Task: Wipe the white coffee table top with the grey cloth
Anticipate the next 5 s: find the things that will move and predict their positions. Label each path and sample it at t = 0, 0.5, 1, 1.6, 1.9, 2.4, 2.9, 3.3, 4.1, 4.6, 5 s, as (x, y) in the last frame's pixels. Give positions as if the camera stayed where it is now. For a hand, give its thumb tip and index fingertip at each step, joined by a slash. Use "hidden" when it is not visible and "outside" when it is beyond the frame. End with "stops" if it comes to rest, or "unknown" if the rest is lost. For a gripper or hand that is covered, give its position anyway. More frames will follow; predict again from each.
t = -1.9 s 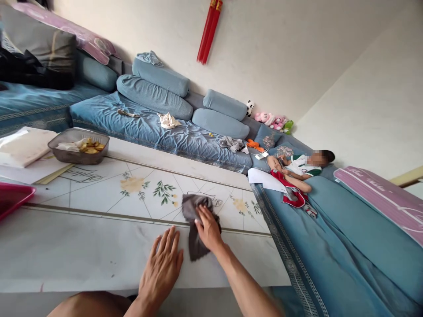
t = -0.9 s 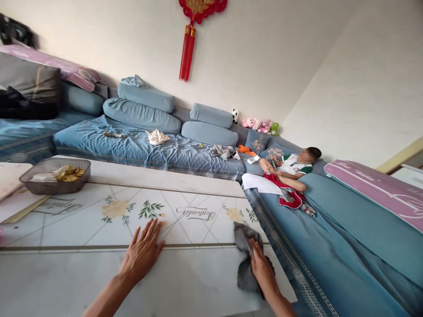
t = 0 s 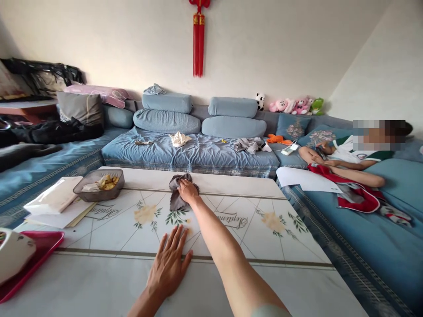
grey cloth: (181, 193) (253, 185) (218, 187) (204, 245) (236, 224) (199, 300) (123, 243) (132, 269) (126, 261) (113, 242) (112, 253)
left hand: (189, 251)/(188, 229) (189, 251)/(188, 227) (189, 251)/(188, 229) (186, 264)/(188, 261) outside/(160, 298) outside (152, 315)/(153, 292) outside/(154, 293) outside/(151, 299) outside/(151, 304) outside/(154, 299)
right hand: (177, 188)/(179, 181) (251, 178)/(254, 178) (214, 179)/(218, 176) (201, 241)/(190, 235) (228, 218)/(222, 205) (202, 309)/(189, 288) (113, 240)/(118, 229) (129, 261)/(119, 252) (122, 252)/(120, 242) (107, 239)/(108, 229) (108, 247)/(106, 238)

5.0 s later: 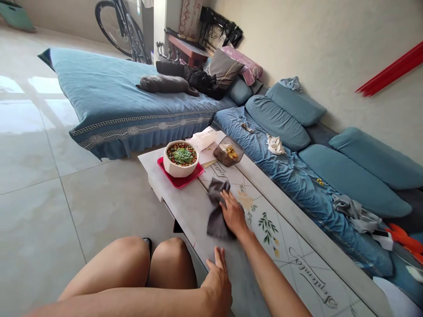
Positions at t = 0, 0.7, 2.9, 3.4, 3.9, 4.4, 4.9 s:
grey cloth: (220, 209) (200, 207) (212, 269) (188, 226) (239, 312) (240, 312) (204, 250)
left hand: (225, 285)/(227, 267) (225, 285)/(226, 265) outside outside outside outside outside
right hand: (221, 203)/(219, 193) (200, 200)/(196, 189) (225, 286)/(210, 260) (198, 243)/(187, 224) outside/(235, 308) outside/(235, 311) (212, 272)/(204, 247)

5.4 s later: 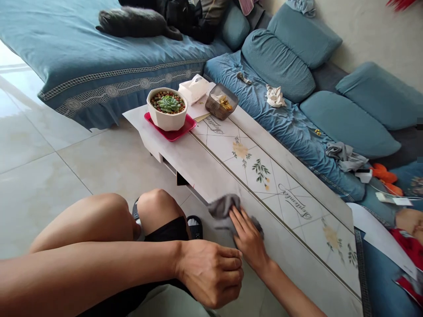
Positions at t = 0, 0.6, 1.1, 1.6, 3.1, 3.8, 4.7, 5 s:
grey cloth: (232, 216) (224, 209) (234, 221) (242, 230) (212, 198) (233, 221) (215, 196) (228, 219)
right hand: (238, 231)/(229, 212) (225, 222)/(223, 204) (234, 233)/(232, 216) (245, 246)/(240, 227) (215, 216)/(212, 197) (236, 238)/(231, 219) (219, 210)/(216, 193) (230, 233)/(226, 214)

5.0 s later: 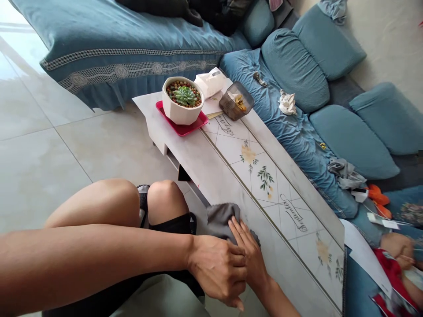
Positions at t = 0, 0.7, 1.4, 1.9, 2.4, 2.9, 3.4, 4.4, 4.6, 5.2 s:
grey cloth: (229, 224) (217, 195) (200, 170) (257, 263) (265, 272) (209, 192) (229, 217) (250, 251) (230, 215) (294, 299)
left hand: outside/(234, 280) outside/(237, 279) outside/(244, 278) outside/(235, 285) outside/(233, 284) outside/(232, 284) outside/(227, 294) outside/(233, 280) outside/(231, 285) (232, 285)/(239, 261)
right hand: (229, 237)/(228, 218) (217, 201)/(218, 185) (198, 170)/(202, 158) (252, 258)/(256, 240) (260, 269)/(266, 252) (211, 203)/(210, 186) (225, 224)/(228, 207) (247, 256)/(244, 237) (225, 222)/(224, 204) (287, 296)/(299, 284)

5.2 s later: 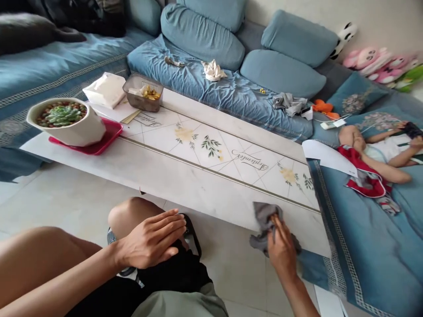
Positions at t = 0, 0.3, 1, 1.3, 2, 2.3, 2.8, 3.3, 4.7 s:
grey cloth: (271, 228) (212, 209) (303, 239) (261, 207) (318, 243) (284, 237) (281, 241) (264, 228) (297, 242)
left hand: (176, 254)/(187, 230) (186, 263)/(198, 237) (182, 227)/(198, 215) (200, 229)/(216, 219) unknown
right hand: (267, 229)/(269, 214) (209, 211)/(206, 201) (309, 235)/(303, 224) (260, 207)/(254, 199) (315, 242)/(314, 230) (292, 242)/(298, 230) (291, 244)/(295, 232) (269, 238)/(275, 225) (308, 238)/(315, 228)

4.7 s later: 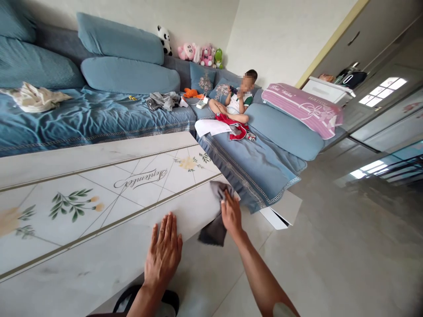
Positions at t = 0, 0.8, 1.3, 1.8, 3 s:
grey cloth: (217, 212) (211, 214) (216, 183) (122, 235) (139, 215)
left hand: (179, 236)/(177, 217) (179, 236)/(176, 218) (178, 235)/(175, 218) (102, 252)/(85, 235) (144, 207)/(147, 195)
right hand: (220, 203)/(221, 190) (215, 217)/(216, 202) (209, 173)/(211, 169) (93, 241)/(85, 230) (195, 205)/(197, 195)

